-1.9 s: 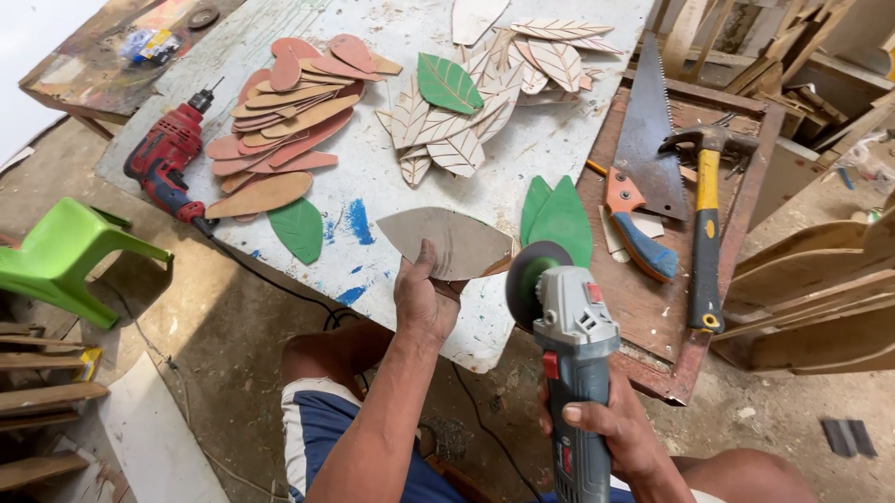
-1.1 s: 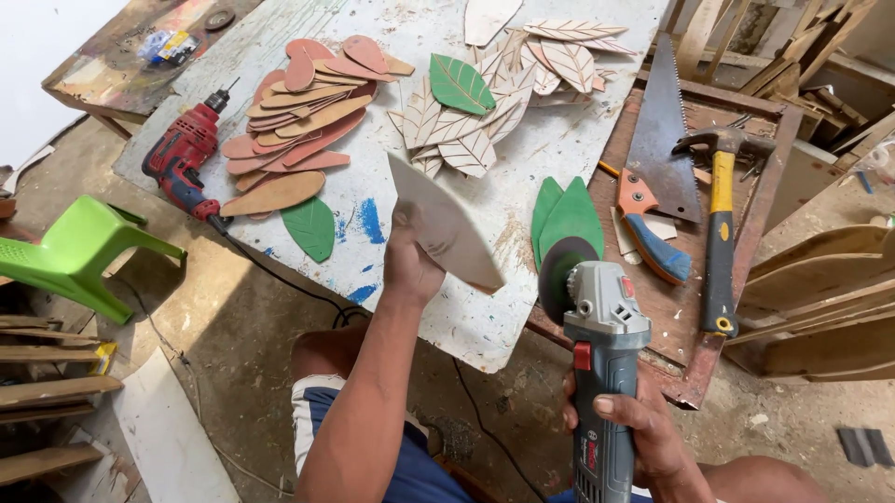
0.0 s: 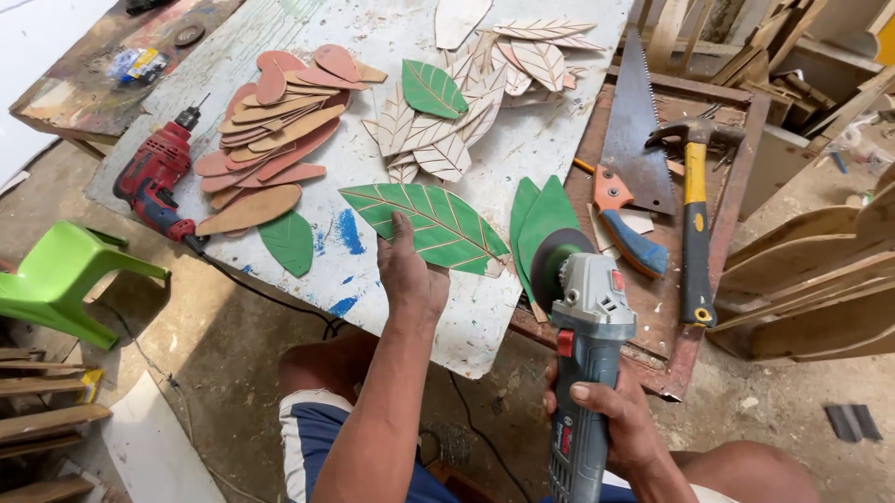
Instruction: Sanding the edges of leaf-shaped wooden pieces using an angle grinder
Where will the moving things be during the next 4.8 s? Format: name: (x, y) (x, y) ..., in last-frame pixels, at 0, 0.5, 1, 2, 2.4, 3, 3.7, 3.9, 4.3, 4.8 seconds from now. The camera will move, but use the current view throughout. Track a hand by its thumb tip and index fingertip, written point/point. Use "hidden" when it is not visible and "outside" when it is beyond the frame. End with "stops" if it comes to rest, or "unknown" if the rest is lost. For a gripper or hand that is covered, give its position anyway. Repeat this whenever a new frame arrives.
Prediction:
angle grinder: (587, 352) (586, 357) (598, 360) (659, 329) (631, 322) (563, 375) (579, 369) (576, 369) (584, 362) (611, 342)
green veined wooden leaf with chipped stem: (427, 226) (447, 229) (443, 252) (482, 64) stops
green veined wooden leaf with white back: (434, 89) (434, 89) (434, 89) (428, 113) (438, 136) (476, 200) (491, 257) (484, 273) (471, 297) (466, 315)
left hand: (398, 214)/(393, 199) (413, 222)/(410, 212) (415, 240)/(423, 238) (425, 120)/(436, 82) (438, 91)/(436, 80) (452, 156)/(435, 133) (490, 212)/(494, 181) (492, 229)/(500, 196) (486, 263)/(502, 228) (480, 280)/(490, 245)
right hand: (576, 391)/(560, 363) (574, 395)/(556, 365) (587, 397)/(567, 367) (643, 344)/(622, 322) (616, 362)/(609, 312) (542, 425)/(528, 383) (564, 418)/(544, 376) (558, 423)/(541, 380) (576, 416)/(551, 379) (604, 385)/(579, 349)

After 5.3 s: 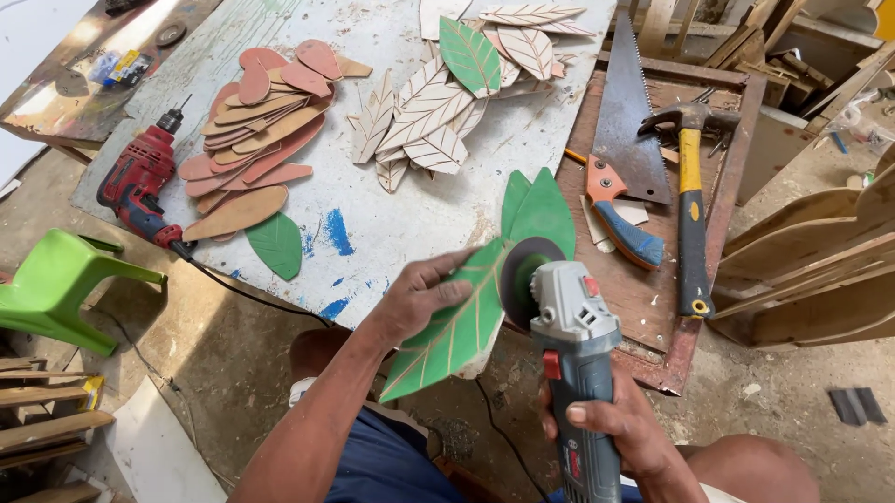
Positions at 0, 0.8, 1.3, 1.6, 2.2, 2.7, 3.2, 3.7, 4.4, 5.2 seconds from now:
angle grinder: (576, 361) (566, 370) (607, 346) (602, 347) (556, 380) (599, 352) (638, 335) (590, 359) (566, 367) (590, 356)
green veined wooden leaf with white back: (450, 321) (467, 301) (465, 355) (446, 258) (481, 255) (475, 345) (417, 310) (444, 224) (463, 242) (463, 330)
left hand: (465, 288)/(481, 253) (478, 259)/(483, 230) (484, 322)/(508, 292) (423, 231)/(431, 223) (471, 230)/(489, 225) (514, 288)/(536, 281) (364, 252)/(458, 246) (407, 197)/(418, 180) (450, 195)/(450, 173) (479, 299)/(493, 268)
right hand: (573, 412)/(549, 377) (560, 426)/(536, 387) (605, 387)/(577, 351) (597, 391)/(572, 355) (554, 439)/(528, 402) (595, 401)/(571, 361) (626, 363)/(618, 332) (578, 407)/(556, 373) (552, 416)/(538, 372) (577, 399)/(561, 372)

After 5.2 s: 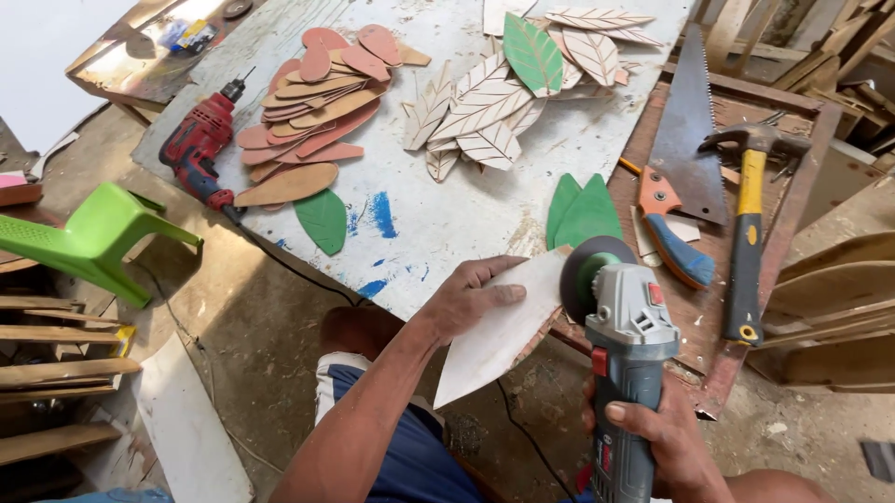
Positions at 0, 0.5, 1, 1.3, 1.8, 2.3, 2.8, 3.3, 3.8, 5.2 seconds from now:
angle grinder: (628, 366) (641, 360) (564, 404) (571, 391) (630, 371) (666, 359) (626, 365) (640, 367) (632, 368) (620, 371)
green veined wooden leaf with white back: (501, 324) (481, 313) (509, 256) (518, 275) (491, 348) (500, 322) (509, 312) (501, 296) (490, 283) (447, 245)
left hand: (522, 295)/(536, 267) (487, 275)/(498, 243) (507, 225)/(520, 222) (523, 250)/(527, 235) (527, 309)/(548, 293) (502, 310)/(541, 280) (509, 312)/(539, 264) (488, 306)/(512, 265) (471, 294)/(492, 273) (486, 271)/(503, 265)
right hand: (611, 406)/(594, 379) (630, 394)/(610, 359) (551, 468)/(538, 416) (557, 447)/(546, 408) (623, 412)/(604, 370) (653, 385)/(639, 355) (615, 410)/(591, 362) (636, 410)/(606, 372) (632, 409)/(604, 370) (621, 416)/(591, 376)

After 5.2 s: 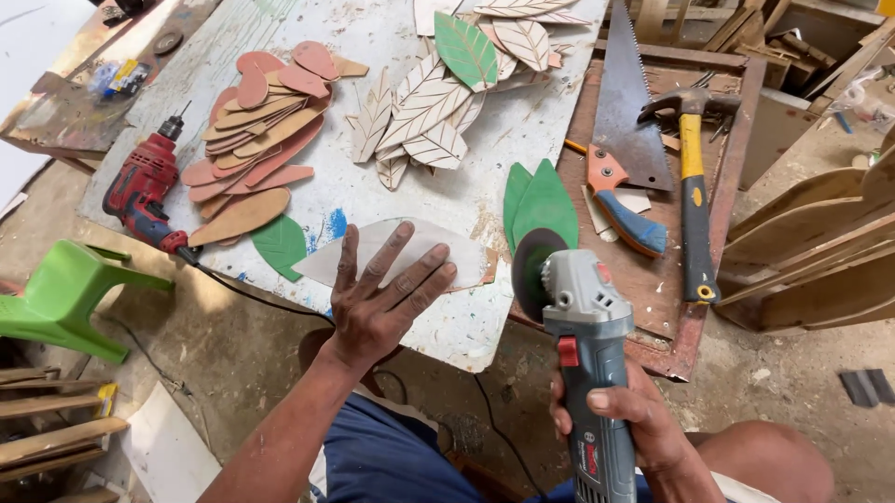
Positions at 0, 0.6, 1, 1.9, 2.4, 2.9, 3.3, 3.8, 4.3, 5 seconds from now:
angle grinder: (587, 352) (612, 342) (664, 326) (691, 331) (611, 360) (616, 351) (620, 353) (635, 340) (598, 357) (626, 338)
green veined wooden leaf with white back: (394, 257) (416, 267) (416, 268) (411, 112) stops
plain green wooden leaf with red back: (545, 207) (545, 207) (545, 207) (560, 192) (558, 208) (566, 253) (546, 281) (500, 354) (474, 321) (418, 288)
left hand: (442, 275)/(454, 267) (407, 262)/(409, 234) (415, 247)/(420, 232) (507, 182)/(495, 179) (487, 165)/(471, 146) (511, 208)/(504, 186) (508, 251)/(509, 224) (499, 316)/(514, 289) (478, 274)/(481, 250) (432, 253)/(431, 237)
right hand: (592, 397)/(562, 361) (612, 389)/(583, 353) (657, 356)/(635, 325) (678, 362)/(655, 330) (609, 414)/(577, 363) (610, 401)/(586, 363) (615, 400)/(588, 357) (631, 383)/(602, 344) (594, 408)/(571, 373) (615, 375)/(595, 343)

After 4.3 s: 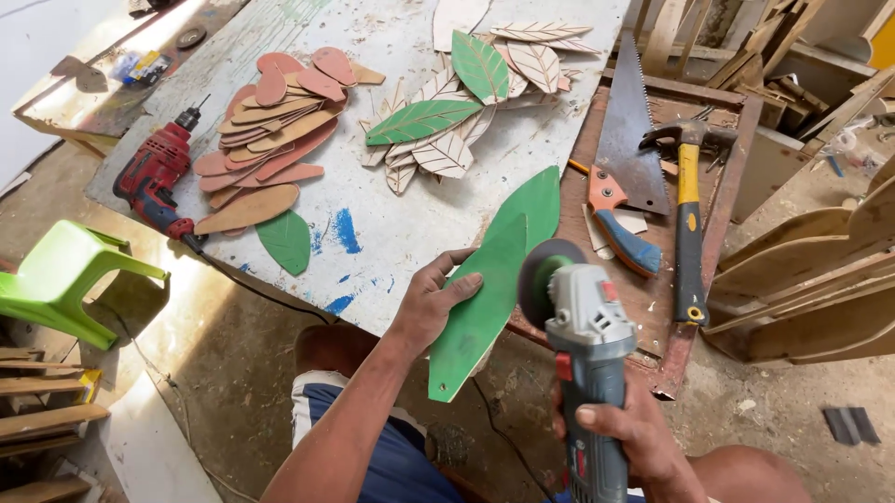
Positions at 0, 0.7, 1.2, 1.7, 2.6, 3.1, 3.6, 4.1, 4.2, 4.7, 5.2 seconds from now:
angle grinder: (589, 366) (616, 350) (547, 380) (578, 365) (618, 349) (588, 356) (571, 356) (557, 363) (569, 360) (573, 359) (601, 340)
plain green wooden leaf with red back: (478, 307) (437, 278) (456, 264) (464, 334) (417, 307) (450, 305) (457, 318) (463, 308) (459, 308) (471, 272) (453, 290)
left hand: (478, 278)/(482, 256) (434, 255)/(434, 241) (460, 241)/(465, 234) (490, 296)/(504, 288) (399, 250)/(481, 279) (442, 321)/(472, 296) (442, 343)/(484, 319) (458, 343)/(480, 292) (447, 349)/(476, 292) (468, 338)/(473, 278) (462, 359)/(458, 299)
right hand: (581, 414)/(561, 381) (604, 385)/(586, 354) (541, 434)/(522, 402) (571, 409)/(553, 375) (602, 379)/(586, 354) (575, 392)/(557, 352) (558, 384)/(545, 356) (549, 406)/(529, 369) (560, 397)/(542, 367) (569, 402)/(548, 367) (593, 357)/(583, 337)

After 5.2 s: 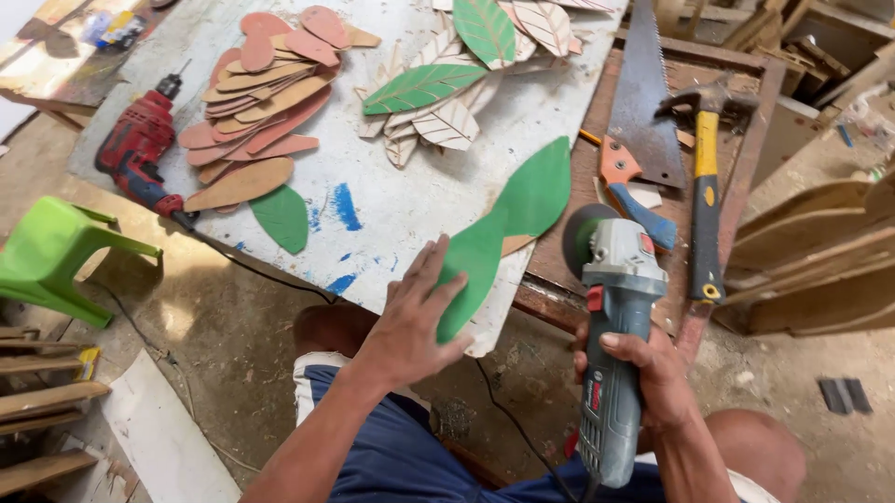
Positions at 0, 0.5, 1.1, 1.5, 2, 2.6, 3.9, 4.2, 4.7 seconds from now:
angle grinder: (615, 321) (601, 327) (588, 343) (583, 366) (613, 341) (602, 333) (592, 350) (587, 354) (580, 361)
plain green wooden leaf with red back: (468, 274) (471, 291) (488, 252) (436, 183) (413, 209) (414, 251) (496, 238) (467, 214) (420, 172)
left hand: (471, 341)/(466, 280) (475, 264)/(450, 239) (476, 230)/(488, 221) (402, 172)/(409, 161) (395, 207)/(373, 177) (419, 271)/(409, 217) (481, 222)/(484, 203) (446, 198)/(445, 182) (388, 151)/(389, 134)
right hand: (608, 340)/(596, 318) (589, 357)/(574, 326) (579, 386)/(558, 349) (575, 417)/(554, 382) (602, 374)/(586, 337) (591, 362)/(575, 333) (589, 397)/(558, 355) (585, 404)/(553, 370) (575, 412)/(547, 402)

